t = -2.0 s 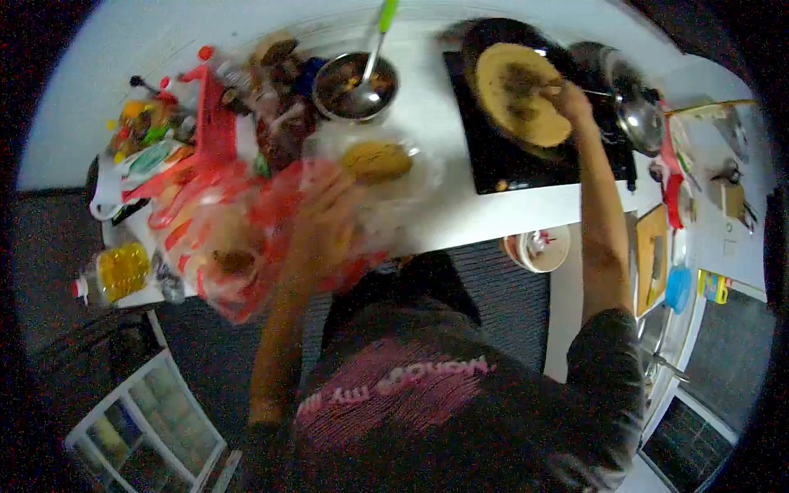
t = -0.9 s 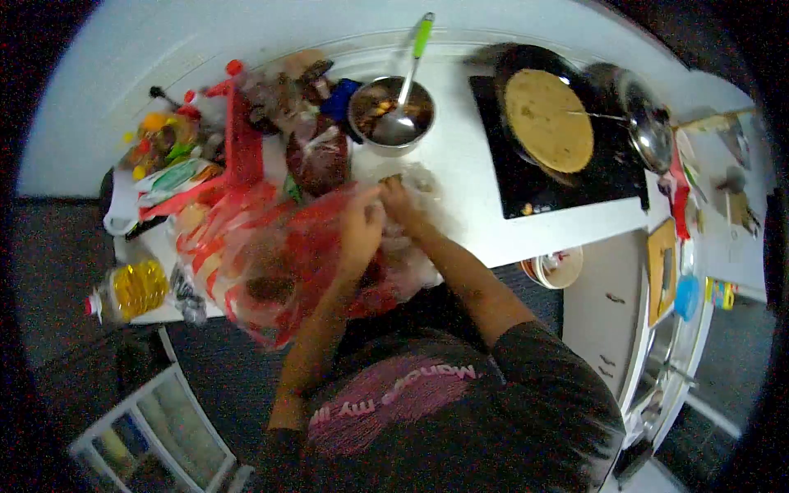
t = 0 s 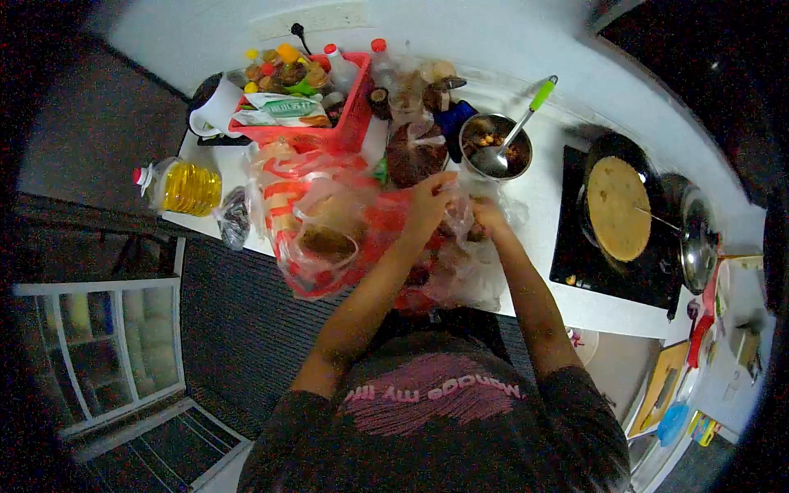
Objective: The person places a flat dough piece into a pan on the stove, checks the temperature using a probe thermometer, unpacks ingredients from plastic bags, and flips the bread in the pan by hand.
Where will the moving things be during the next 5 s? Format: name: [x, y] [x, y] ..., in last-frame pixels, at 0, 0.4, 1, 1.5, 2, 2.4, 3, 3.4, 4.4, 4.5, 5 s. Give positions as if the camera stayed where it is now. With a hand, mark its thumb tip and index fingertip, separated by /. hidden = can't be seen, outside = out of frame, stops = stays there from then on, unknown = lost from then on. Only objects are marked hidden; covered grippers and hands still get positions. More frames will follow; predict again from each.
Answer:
left hand: [452, 193]/[455, 177] [444, 191]/[446, 174] [411, 216]/[407, 189] [394, 233]/[391, 212] [391, 245]/[387, 225] [384, 250]/[380, 231] [369, 251]/[366, 235] [368, 255]/[363, 240] [457, 213]/[431, 177] [452, 213]/[428, 178] [447, 236]/[441, 203]
right hand: [463, 194]/[460, 193] [463, 196]/[461, 202] [627, 168]/[625, 178] [641, 190]/[641, 193] [661, 191]/[658, 199] [679, 193]/[674, 200] [648, 195]/[645, 200] [656, 198]/[659, 194] [604, 200]/[602, 192] [517, 213]/[513, 210] [452, 215]/[462, 205]

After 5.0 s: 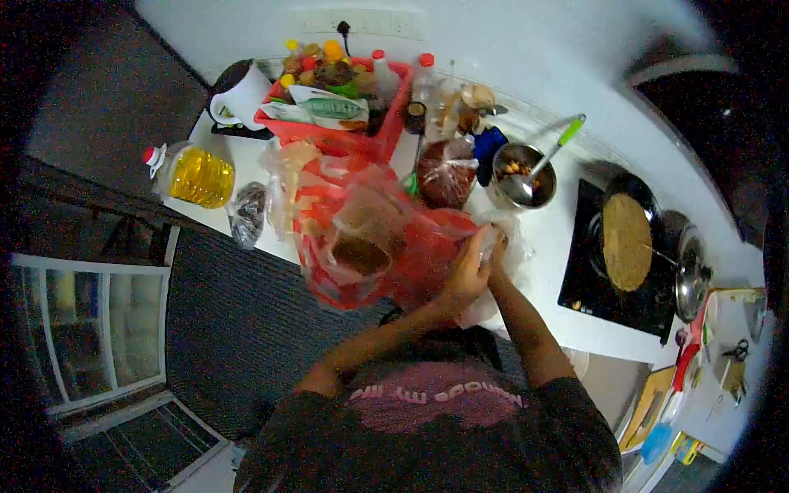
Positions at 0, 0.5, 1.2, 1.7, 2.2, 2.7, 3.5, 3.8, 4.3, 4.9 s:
left hand: [483, 259]/[482, 228] [479, 236]/[475, 207] [481, 255]/[465, 224] [452, 291]/[430, 269] [442, 299]/[423, 279] [424, 292]/[408, 271] [455, 271]/[453, 253] [468, 263]/[473, 249] [482, 249]/[479, 222] [519, 259]/[529, 243]
right hand: [476, 236]/[486, 228] [489, 233]/[495, 233] [487, 229]/[486, 235] [586, 212]/[589, 226] [646, 226]/[650, 222] [661, 221]/[664, 224] [654, 237]/[658, 234] [648, 242]/[651, 238] [636, 236]/[643, 226] [470, 258]/[474, 252]

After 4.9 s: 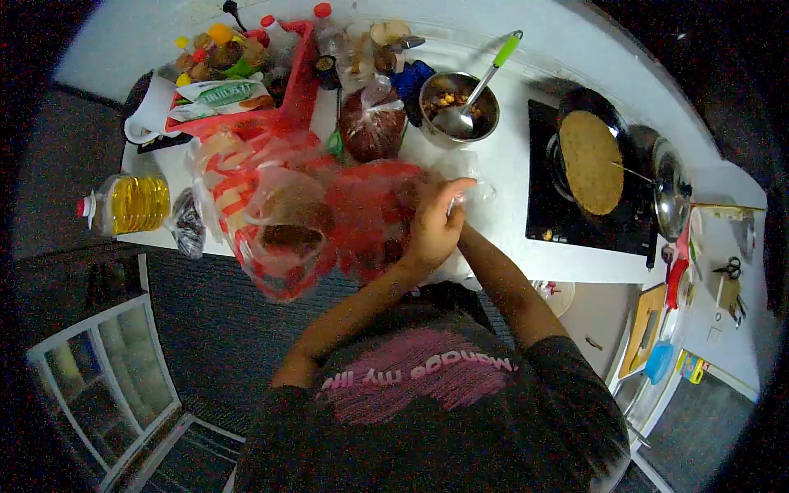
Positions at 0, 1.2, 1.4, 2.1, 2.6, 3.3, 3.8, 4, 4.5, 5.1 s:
clear plastic bag of yellow-brown spice: [461, 203] [446, 205] stops
left hand: [459, 205]/[468, 184] [405, 249]/[379, 226] [404, 272]/[377, 254] [404, 266]/[388, 247] [419, 223]/[393, 192] [369, 110]/[355, 106] [364, 112]/[356, 103] [361, 119]/[357, 107] [364, 109]/[361, 108] [360, 126]/[365, 117]
right hand: [414, 207]/[418, 200] [588, 149]/[587, 150] [620, 147]/[615, 152] [633, 147]/[630, 141] [540, 174]/[522, 165] [433, 200]/[434, 188] [450, 208]/[448, 197] [439, 199]/[446, 195] [375, 130]/[389, 119] [380, 135]/[380, 126]

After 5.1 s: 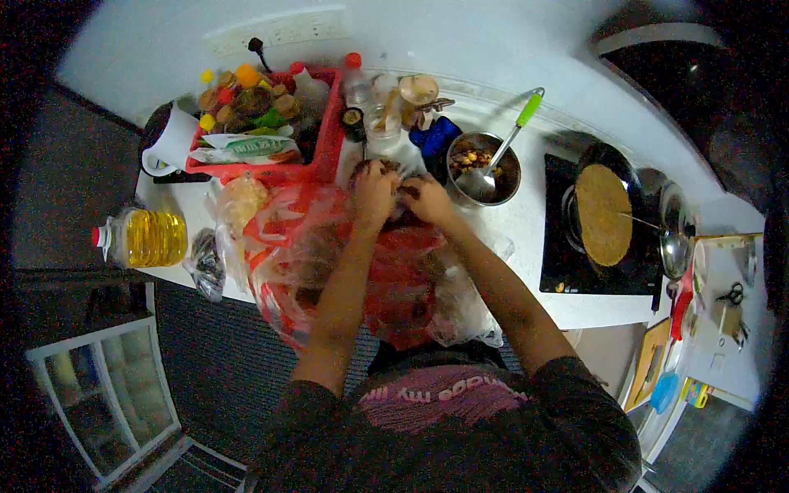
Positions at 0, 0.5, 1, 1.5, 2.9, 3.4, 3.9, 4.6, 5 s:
metal dial probe thermometer: [646, 223] [646, 223] [646, 223] [646, 223] [659, 245] [660, 270] [653, 274] [624, 270] [601, 307]
left hand: [390, 188]/[394, 179] [378, 178]/[380, 166] [378, 177]/[378, 169] [365, 169]/[362, 160] [609, 267]/[620, 250] [657, 279]/[654, 266] [656, 289]/[655, 276] [631, 292]/[629, 279] [588, 336]/[591, 318]
right hand: [408, 197]/[408, 187] [427, 196]/[434, 192] [417, 193]/[422, 190] [451, 203]/[446, 192] [675, 268]/[678, 251] [668, 292]/[680, 271] [678, 297]/[688, 276] [613, 271]/[616, 277] [616, 272]/[620, 279]

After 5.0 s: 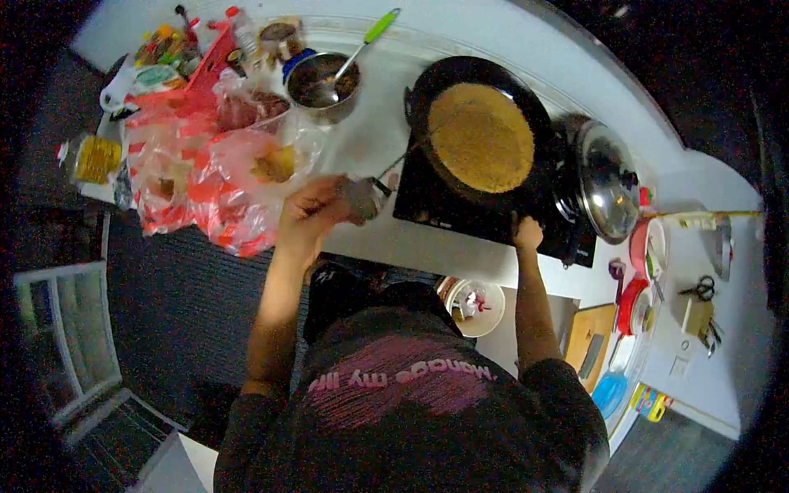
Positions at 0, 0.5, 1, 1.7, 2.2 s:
metal dial probe thermometer: [380, 179] [354, 192] [352, 168] [329, 149] [329, 149]
steel ladle with green handle: [349, 60] [349, 60] [349, 60] [356, 62] [331, 68]
left hand: [341, 207]/[345, 181] [322, 248]/[324, 232] [343, 216]/[348, 208] [220, 165]/[221, 145] [234, 84]/[230, 82]
right hand: [512, 212]/[522, 225] [488, 259]/[495, 260] [428, 256]/[432, 256] [368, 37]/[369, 35] [357, 73]/[360, 59]

